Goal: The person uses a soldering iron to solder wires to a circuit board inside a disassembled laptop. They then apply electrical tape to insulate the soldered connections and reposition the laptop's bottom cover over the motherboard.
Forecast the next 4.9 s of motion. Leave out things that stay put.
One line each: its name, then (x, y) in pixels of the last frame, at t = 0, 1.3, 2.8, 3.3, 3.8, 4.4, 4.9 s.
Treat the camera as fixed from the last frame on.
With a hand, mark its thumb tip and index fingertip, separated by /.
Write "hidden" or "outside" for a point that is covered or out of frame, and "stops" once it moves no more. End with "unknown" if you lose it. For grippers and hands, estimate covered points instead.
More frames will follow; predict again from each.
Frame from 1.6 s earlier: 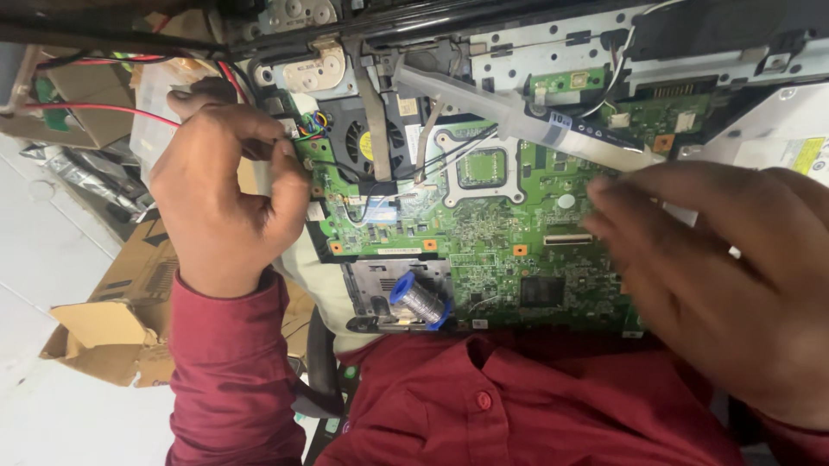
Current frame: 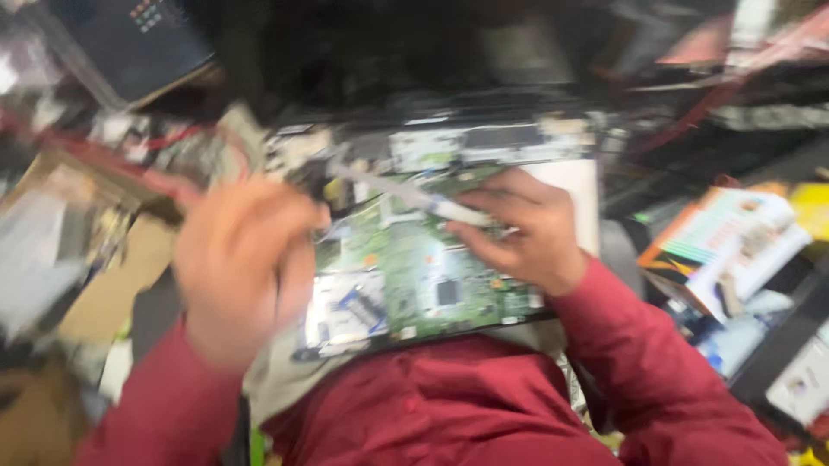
blue solder wire spool: (363, 311) (363, 311) (363, 311) (363, 311) (363, 311) (358, 330) (704, 55)
left hand: (310, 243)/(320, 220) (95, 151)/(72, 136) (226, 173)/(251, 167) (238, 178)/(259, 169) (252, 168)/(266, 158) (233, 187)/(240, 188) (233, 188)/(247, 188)

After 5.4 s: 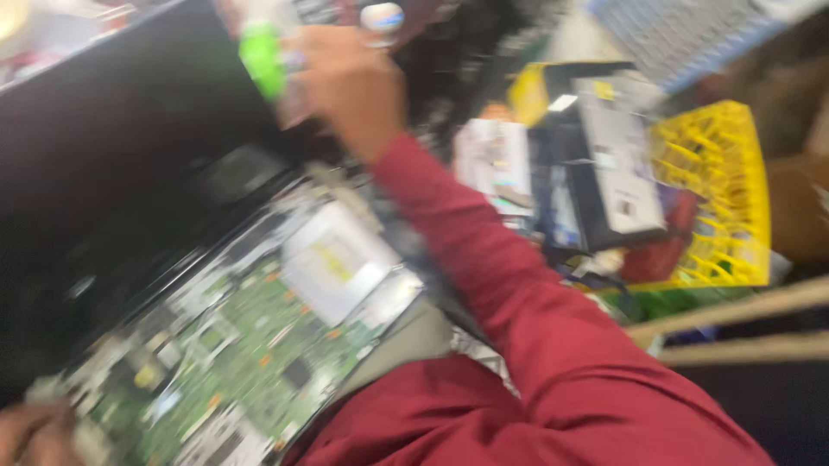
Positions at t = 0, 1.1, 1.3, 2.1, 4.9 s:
white antenna wire: hidden (224, 289) (187, 316) (183, 267) (235, 346)
right hand: (291, 71)/(277, 30) (265, 309)/(256, 306) (216, 333)/(188, 314) (208, 274)/(202, 272) (549, 154)/(567, 125)

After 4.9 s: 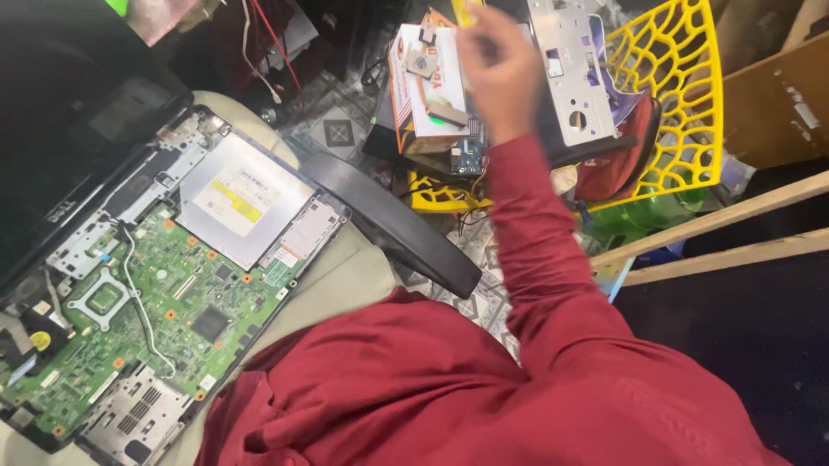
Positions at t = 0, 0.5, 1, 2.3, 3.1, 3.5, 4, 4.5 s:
black and silver laptop palmrest cover: (567, 75) (598, 71) (629, 27) (278, 395) (248, 369) (205, 358) (198, 345) (216, 306)
white antenna wire: (137, 298) (137, 298) (137, 298) (225, 296) (175, 121) (208, 112) (230, 131) (220, 134)
right hand: (439, 22)/outside (528, 113)/(564, 62) (589, 94)/(602, 48) (200, 303)/(162, 315) (122, 113)/(131, 120) (195, 110)/(194, 108) (239, 112)/(237, 112) (220, 107)/(222, 109)

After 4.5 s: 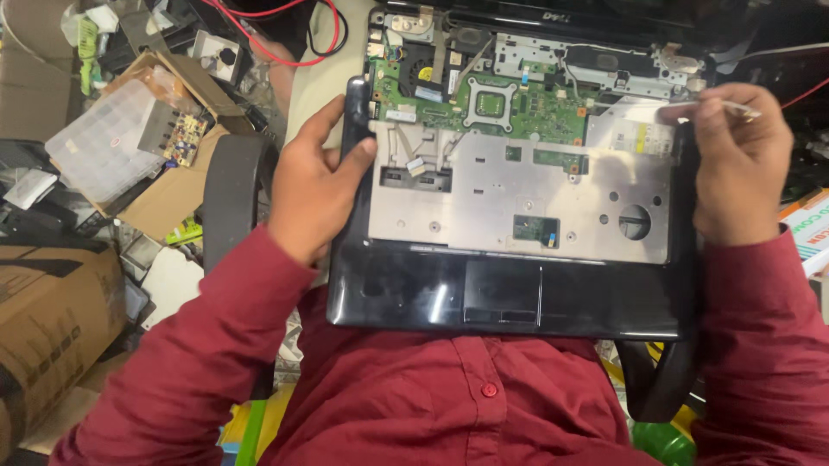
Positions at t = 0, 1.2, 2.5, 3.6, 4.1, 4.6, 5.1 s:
black and silver laptop palmrest cover: (516, 223) (513, 194) (509, 192) (505, 186) (510, 171) (515, 173) (519, 160)
white antenna wire: (654, 105) (693, 76) (476, 127) stops
left hand: (370, 145)/(346, 99) (456, 135)/(435, 75) (434, 15)/outside (392, 59)/(362, 49) (392, 39)/(370, 20) (364, 51)/(353, 22) (378, 46)/(359, 19)
right hand: (710, 101)/(706, 102) (730, 82)/(734, 80) (658, 161)/(667, 149) (601, 297)/(609, 265) (625, 289)/(607, 274) (630, 289)/(622, 291) (629, 286)/(629, 274)

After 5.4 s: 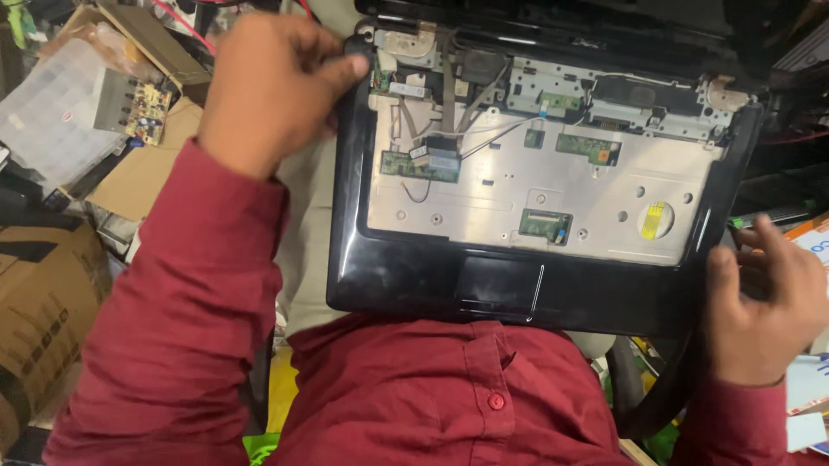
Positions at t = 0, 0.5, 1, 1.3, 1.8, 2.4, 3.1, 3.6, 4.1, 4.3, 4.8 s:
black and silver laptop palmrest cover: (531, 207) (516, 215) (482, 220) (487, 219) (508, 208) (544, 197) (557, 192) (521, 191) stops
black antenna wire: (479, 146) (479, 146) (479, 146) (479, 146) (479, 146) (479, 146) (479, 146) (487, 123) (495, 96) (489, 126) (572, 136)
left hand: (357, 71)/(343, 62) (361, 96)/(325, 94) (348, 82)/(305, 91) (356, 76)/(310, 92) (365, 65)/(320, 80) (380, 54)/(346, 51) (366, 16)/(352, 8) (361, 64)/(360, 70) (391, 131)/(384, 126) (412, 154)/(398, 152) (424, 99)/(419, 55)
right hand: (707, 256)/(743, 238) (705, 196)/(744, 180) (692, 210)/(743, 184) (699, 211)/(747, 189) (707, 203)/(745, 179) (713, 188)/(759, 167) (731, 191)/(769, 171) (542, 149)/(545, 114) (526, 95)/(527, 54) (495, 121)/(490, 84) (583, 146)/(584, 142)

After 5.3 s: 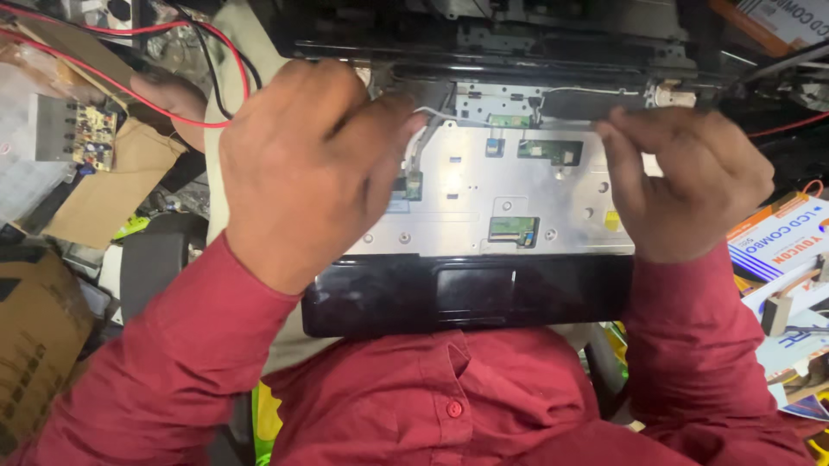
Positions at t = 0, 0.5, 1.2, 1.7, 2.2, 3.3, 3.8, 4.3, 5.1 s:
white antenna wire: (447, 116) (486, 104) (538, 86) (618, 73) (619, 95) (612, 69) (611, 75) (580, 62) (529, 50)
black antenna wire: (576, 123) hidden hidden hidden (579, 93) (596, 92) (755, 59) (630, 93) (471, 135)
left hand: (412, 124)/(399, 111) (566, 104)/(580, 67) (582, 104)/(573, 99) (496, 157)/(481, 137) (479, 131)/(476, 126) (517, 118)/(525, 119) (563, 110)/(559, 102) (542, 109)/(542, 108) (523, 114)/(508, 121)
right hand: (612, 129)/(621, 131) (681, 124)/(691, 112) (511, 130)/(522, 119) (600, 94)/(608, 80) (646, 87)/(647, 81) (670, 50)/(668, 44) (691, 51)/(693, 49) (586, 106)/(594, 79) (568, 145)/(575, 132)

